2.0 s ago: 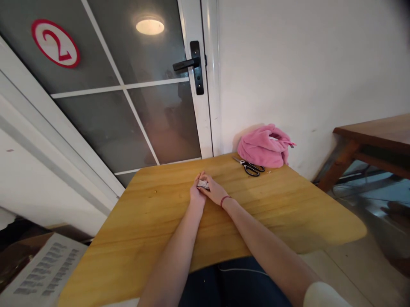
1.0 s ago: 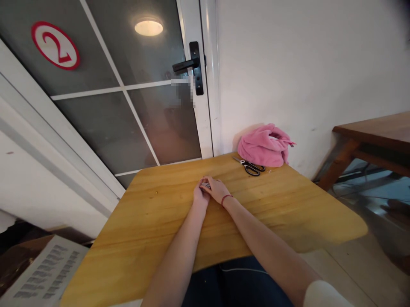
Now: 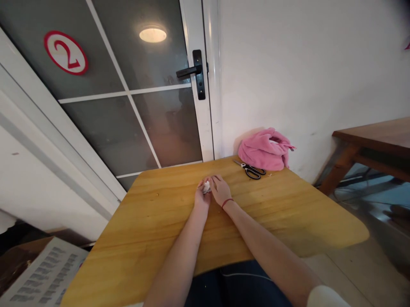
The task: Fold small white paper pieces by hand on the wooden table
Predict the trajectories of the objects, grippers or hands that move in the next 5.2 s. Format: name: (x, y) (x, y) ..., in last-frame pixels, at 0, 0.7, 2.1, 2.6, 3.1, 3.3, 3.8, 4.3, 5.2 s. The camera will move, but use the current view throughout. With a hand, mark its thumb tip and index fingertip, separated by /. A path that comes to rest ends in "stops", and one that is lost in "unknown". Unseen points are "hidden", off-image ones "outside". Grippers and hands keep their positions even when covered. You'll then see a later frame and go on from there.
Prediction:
bunch of small white paper pieces: (206, 187) (203, 184) (210, 184) (217, 182) stops
left hand: (205, 184)/(203, 181) (208, 183)/(202, 177) (214, 181)/(214, 178) (222, 187)/(217, 176) (221, 193)/(220, 178) (218, 192)/(220, 178) (218, 184)/(219, 180) (221, 187)/(221, 179) (218, 186)/(218, 181)
right hand: (211, 180)/(207, 180) (208, 183)/(210, 184) (213, 178)/(205, 182) (217, 176)/(215, 181) stops

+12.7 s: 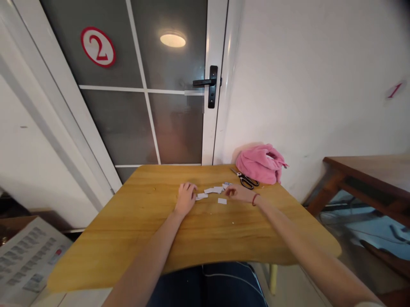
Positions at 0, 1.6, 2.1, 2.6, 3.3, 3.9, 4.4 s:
bunch of small white paper pieces: (211, 191) (215, 191) (218, 202) (218, 203) (219, 206) (209, 195) (199, 191)
left hand: (192, 193)/(198, 191) (210, 181)/(209, 176) (217, 207)/(218, 190) (216, 212)/(217, 196) (218, 210)/(217, 205) (211, 201)/(212, 196) (203, 195)/(202, 188)
right hand: (230, 194)/(226, 194) (221, 181)/(217, 179) (236, 182)/(231, 184) (237, 186)/(232, 189) (232, 187)/(227, 188) (223, 190)/(221, 189) (217, 212)/(216, 207)

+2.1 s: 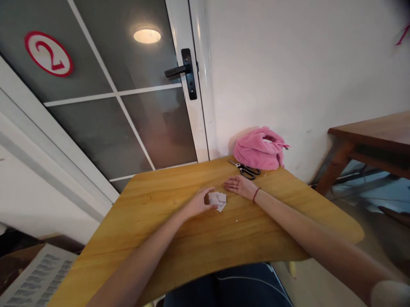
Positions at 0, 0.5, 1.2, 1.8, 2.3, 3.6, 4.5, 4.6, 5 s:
bunch of small white paper pieces: (218, 200) (217, 202) (220, 204) (206, 195) (195, 192) (202, 202) (205, 197) stops
left hand: (217, 206)/(216, 188) (217, 212)/(216, 194) (219, 208)/(218, 204) (209, 201)/(209, 196) (200, 196)/(198, 189) (207, 199)/(207, 192) (206, 201)/(207, 196) stops
right hand: (235, 175)/(230, 178) (236, 179)/(231, 184) (230, 182)/(225, 184) (220, 187)/(219, 186) (219, 210)/(218, 205) (202, 196)/(203, 194) (211, 198)/(210, 195) (210, 199)/(210, 196) (209, 199)/(209, 198)

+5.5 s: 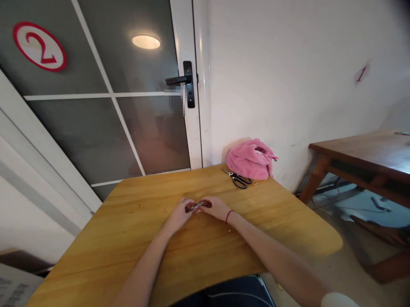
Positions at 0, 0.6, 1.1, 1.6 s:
right hand: (199, 208)/(200, 207) (204, 199)/(204, 204) (204, 198)/(205, 205) (203, 201)/(205, 206)

